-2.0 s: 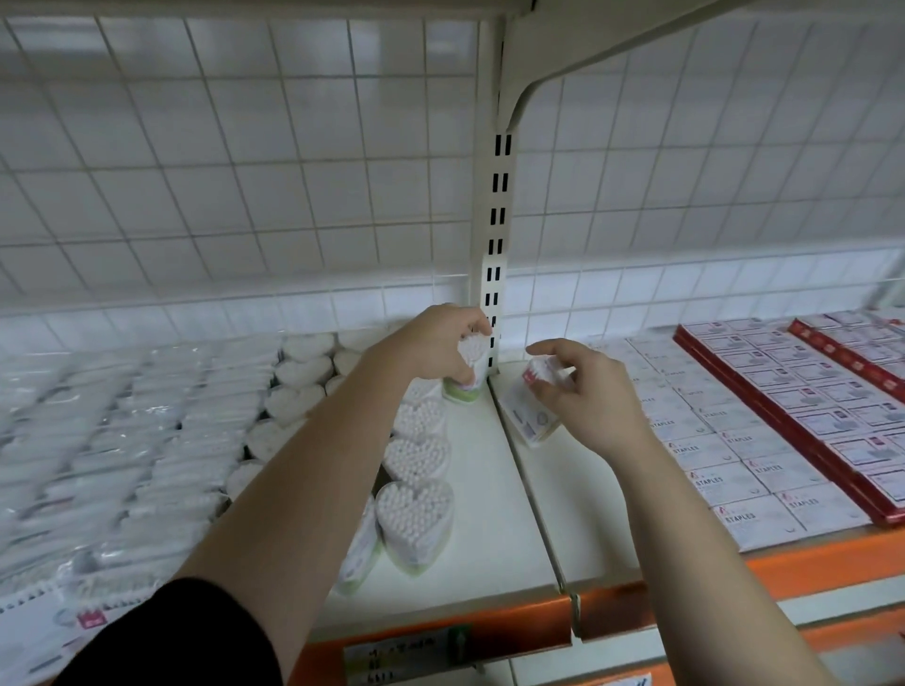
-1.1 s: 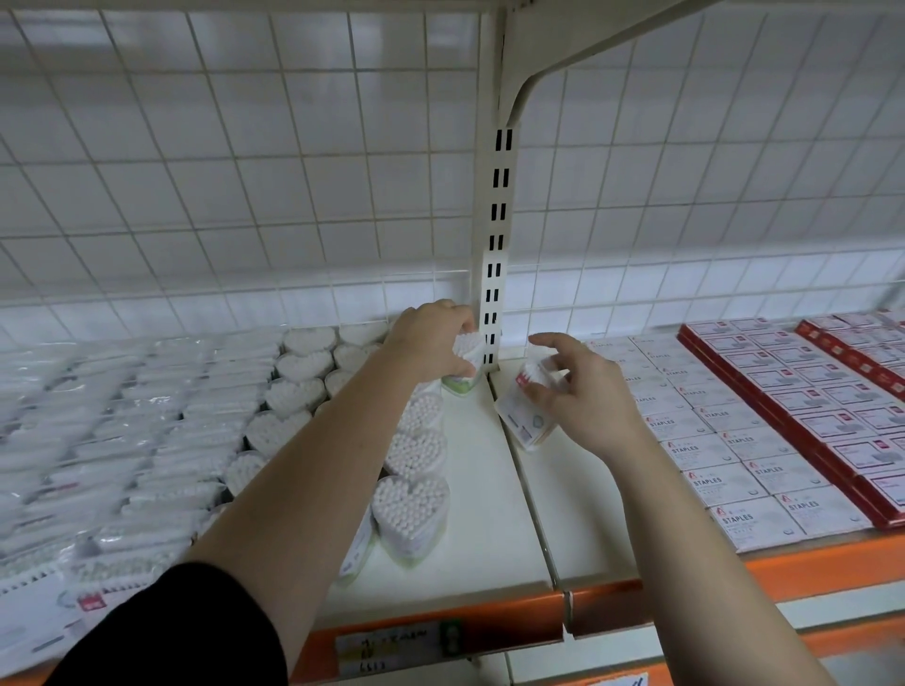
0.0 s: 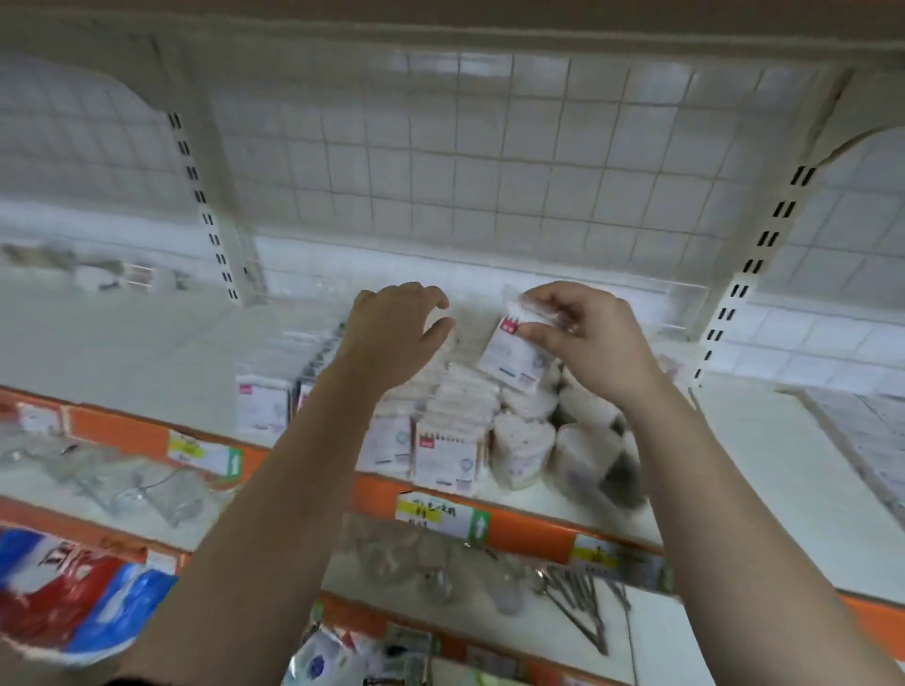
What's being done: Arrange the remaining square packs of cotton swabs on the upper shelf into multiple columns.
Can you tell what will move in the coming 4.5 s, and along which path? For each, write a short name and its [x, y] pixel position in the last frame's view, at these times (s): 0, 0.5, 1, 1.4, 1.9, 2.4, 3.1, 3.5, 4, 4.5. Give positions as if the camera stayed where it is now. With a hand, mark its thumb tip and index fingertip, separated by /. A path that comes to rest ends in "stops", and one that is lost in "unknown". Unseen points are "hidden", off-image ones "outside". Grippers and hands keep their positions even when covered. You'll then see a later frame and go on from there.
square cotton swab pack with red logo: [519, 348] [295, 304] [280, 260] [290, 271] [304, 299] stops
left hand: [450, 314]/[443, 299] [224, 308]/[235, 297] [228, 287]/[237, 282] [245, 289]/[256, 282] [244, 292]/[254, 286] [243, 295]/[253, 289] [197, 287]/[205, 277] [81, 284]/[96, 271] [46, 269]/[63, 262] [86, 254]/[96, 246]
right hand: [519, 327]/[521, 302] [293, 282]/[300, 267] [277, 245]/[291, 242] [284, 263]/[298, 247] [296, 286]/[307, 275] [308, 290]/[311, 281] [242, 235]/[239, 233] [128, 251]/[129, 248] [122, 276]/[133, 263] [129, 283]/[140, 266]

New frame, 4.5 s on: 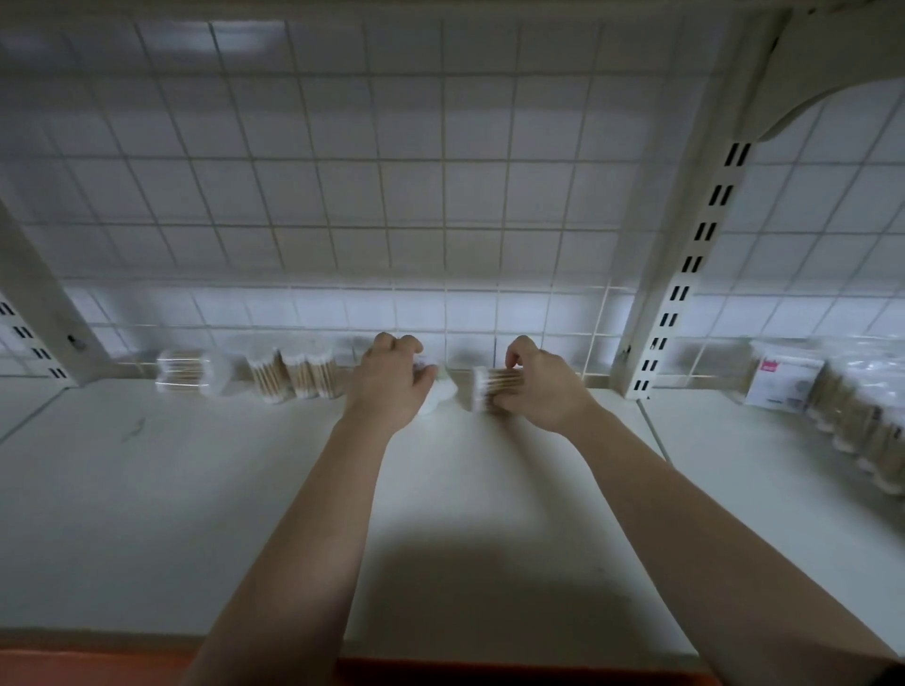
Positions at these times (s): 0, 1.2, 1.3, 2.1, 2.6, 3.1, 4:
heart-shaped cotton swab box: [496, 390] [632, 404] [682, 410] outside outside outside outside
heart-shaped cotton swab box: [437, 388] [536, 422] [578, 429] outside outside outside outside
left hand: [432, 362]/[419, 344] [559, 407]/[542, 376] [608, 404]/[587, 375] outside outside outside outside
right hand: [503, 395]/[512, 366] [644, 384]/[643, 360] [688, 399]/[700, 373] outside outside outside outside

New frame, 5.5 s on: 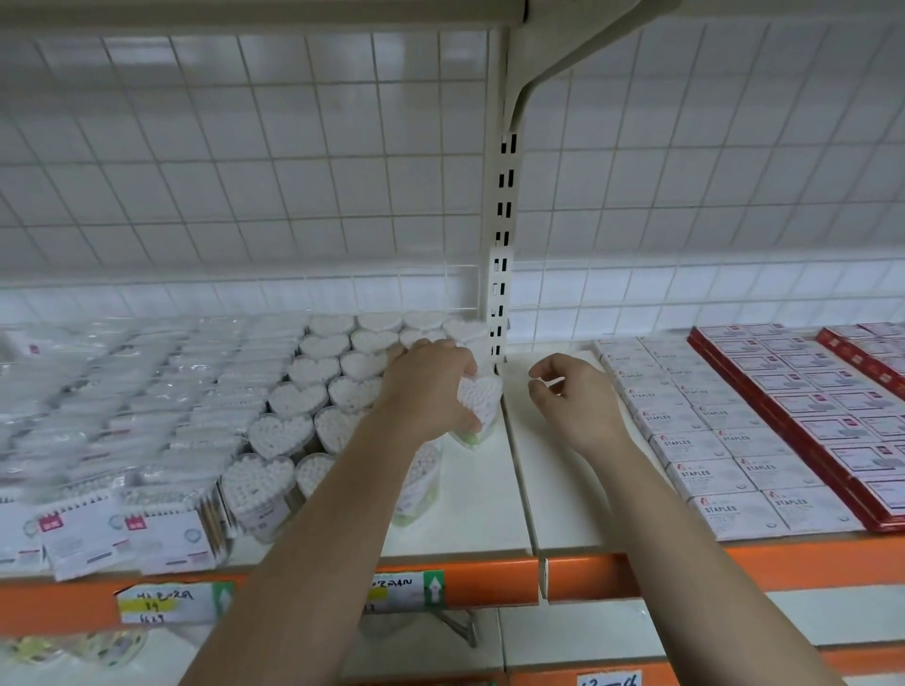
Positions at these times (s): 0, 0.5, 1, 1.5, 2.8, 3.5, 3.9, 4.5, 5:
left hand: [481, 423]/[475, 363] [477, 405]/[469, 354] [393, 360]/[382, 360] outside outside outside outside outside outside
right hand: [534, 384]/[530, 378] [529, 384]/[524, 378] [437, 343]/[429, 333] [59, 412]/[58, 396] outside outside outside outside outside

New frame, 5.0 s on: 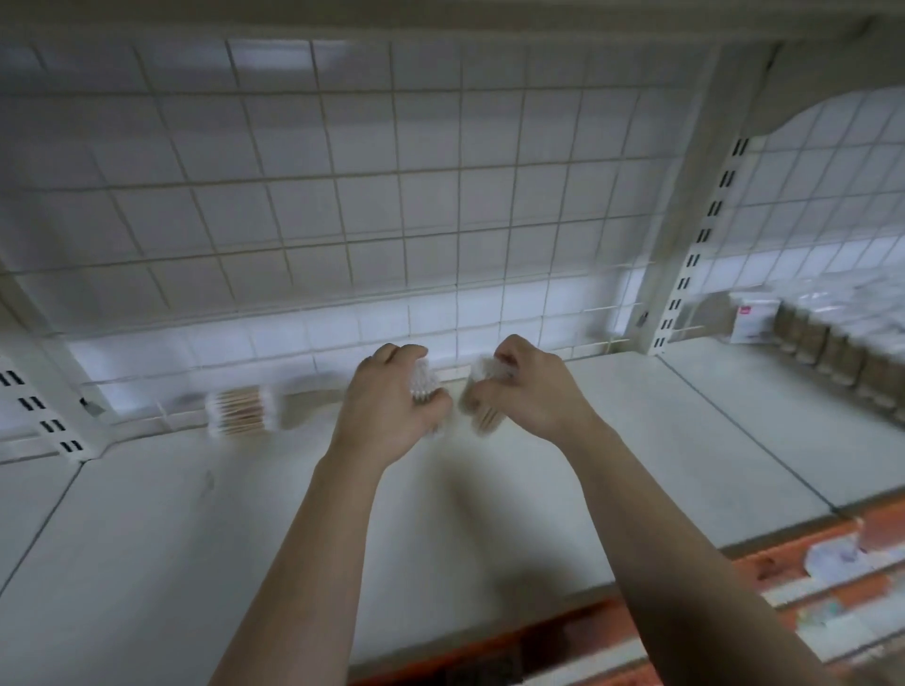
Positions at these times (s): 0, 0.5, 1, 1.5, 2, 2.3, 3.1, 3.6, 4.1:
heart-shaped cotton swab box: [488, 395] [770, 425] outside outside outside outside outside outside hidden
heart-shaped cotton swab box: [426, 390] [728, 424] outside outside outside outside outside outside outside
left hand: [444, 391]/[426, 346] [787, 423]/[750, 374] outside outside outside outside outside outside outside
right hand: [471, 395]/[497, 371] [834, 406]/[819, 396] outside outside outside outside outside outside outside

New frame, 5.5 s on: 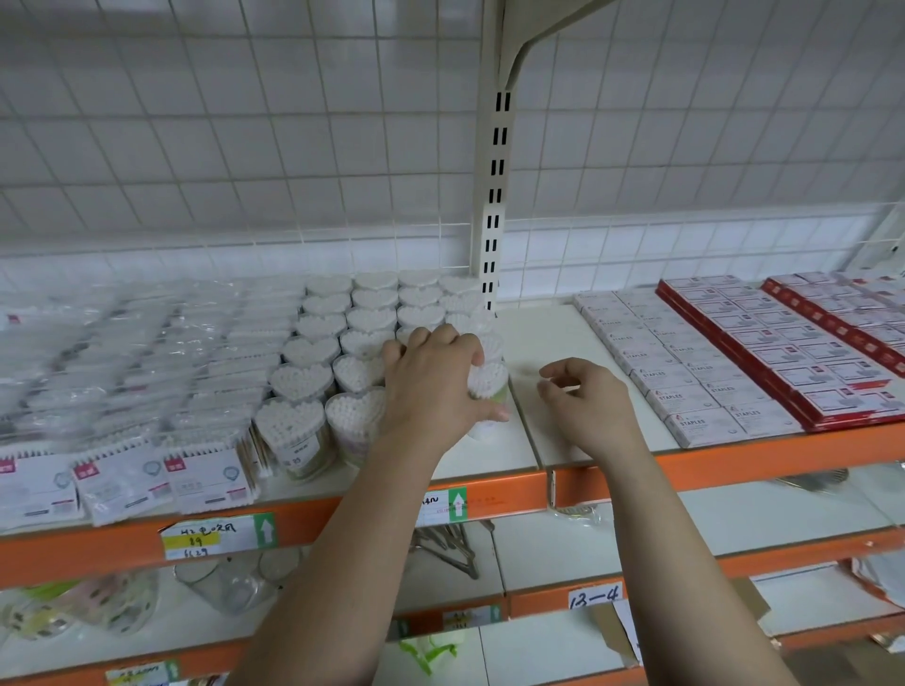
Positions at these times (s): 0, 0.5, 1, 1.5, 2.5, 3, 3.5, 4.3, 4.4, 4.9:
heart-shaped cotton swab box: [486, 392] [457, 392] stops
left hand: [516, 408]/[483, 359] [341, 340]/[336, 333] outside outside outside outside outside outside outside outside
right hand: [543, 382]/[539, 372] [470, 346]/[461, 328] [11, 413]/[1, 395] outside outside outside outside outside outside outside

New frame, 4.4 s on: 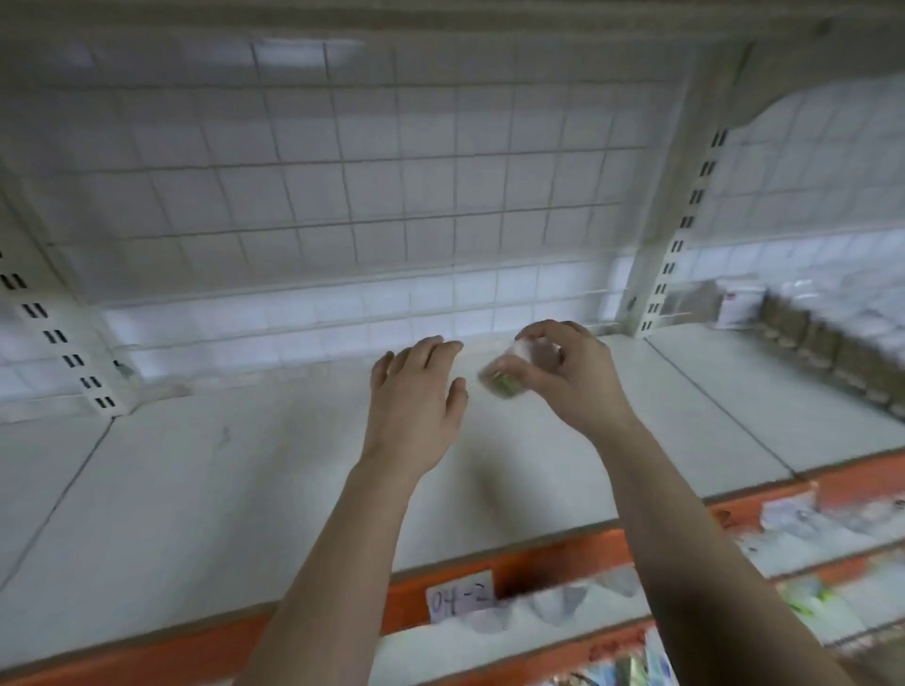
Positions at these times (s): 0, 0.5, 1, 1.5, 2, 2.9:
heart-shaped cotton swab box: [515, 369] outside outside outside outside outside
left hand: [457, 377]/[455, 341] [871, 437]/[855, 395] outside outside outside outside
right hand: [498, 360]/[514, 342] outside outside outside outside outside

